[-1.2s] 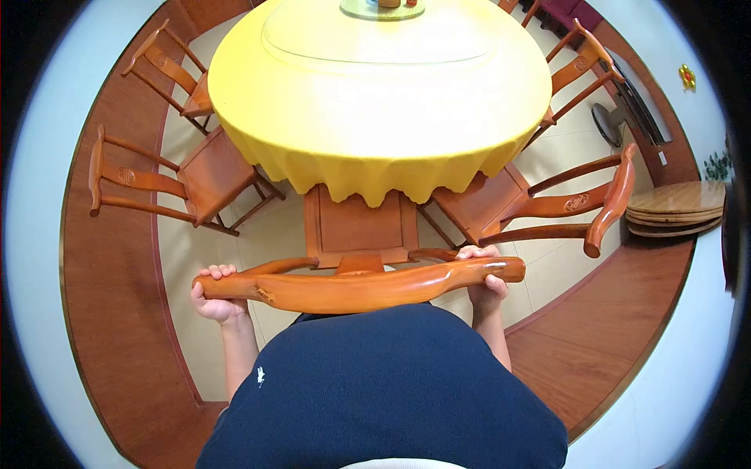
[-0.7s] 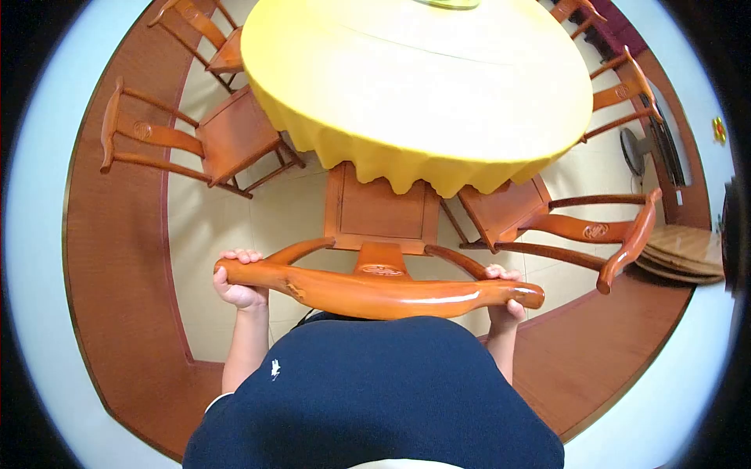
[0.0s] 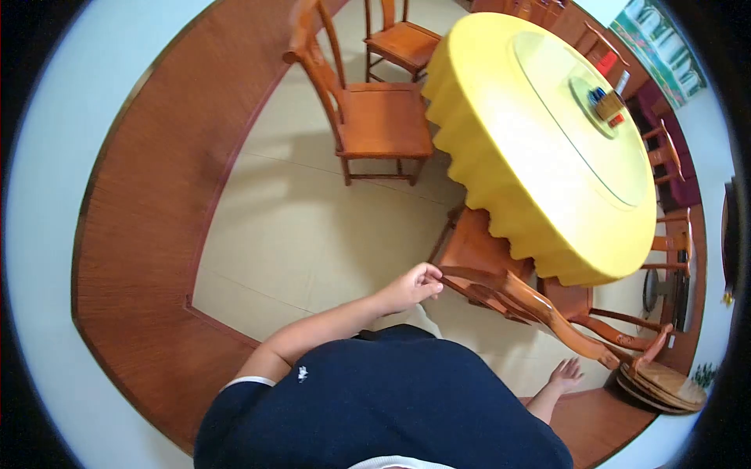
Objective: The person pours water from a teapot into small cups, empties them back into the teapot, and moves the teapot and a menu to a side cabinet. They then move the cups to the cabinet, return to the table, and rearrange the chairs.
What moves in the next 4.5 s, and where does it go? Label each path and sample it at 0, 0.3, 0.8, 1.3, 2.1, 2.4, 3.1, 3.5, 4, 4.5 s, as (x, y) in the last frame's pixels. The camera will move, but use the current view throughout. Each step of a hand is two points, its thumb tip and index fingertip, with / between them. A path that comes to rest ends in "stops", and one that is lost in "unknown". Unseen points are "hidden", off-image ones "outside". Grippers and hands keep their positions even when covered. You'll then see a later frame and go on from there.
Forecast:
wooden chair with carved back: (352, 115) (352, 115) (346, 86) (367, 76) (402, 71) (404, 72) (403, 74) (402, 95) stops
left hand: (440, 289)/(442, 274) (354, 213)/(360, 215) (263, 49)/(268, 51) outside outside outside outside outside outside outside
right hand: (582, 373)/(578, 362) (410, 317)/(416, 322) (288, 62)/(312, 39) (327, 10)/(343, 14) (412, 19)/(419, 24) (412, 26)/(421, 32) (396, 30)/(410, 34) (372, 74)/(371, 75) outside outside

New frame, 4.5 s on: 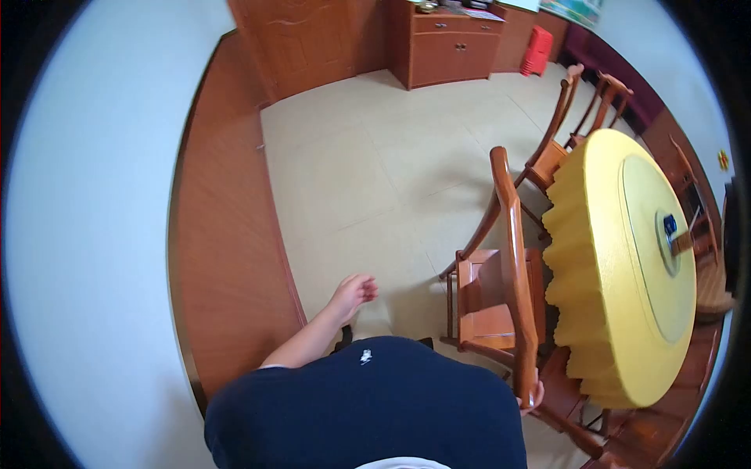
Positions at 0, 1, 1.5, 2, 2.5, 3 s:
wooden chair with carved back: (499, 299) (518, 287) (550, 281) (570, 282) (586, 276) (555, 264)
left hand: (364, 276)/(371, 280) (529, 147)/(530, 152) (559, 156)/(560, 160) (575, 164)/(577, 167) (576, 165)/(577, 168) (432, 224)/(430, 236)
right hand: (523, 382)/(540, 366) (565, 376)/(568, 373) (599, 365)/(601, 361) (607, 368)/(609, 364) (611, 366)/(613, 363) (559, 350)/(557, 351)

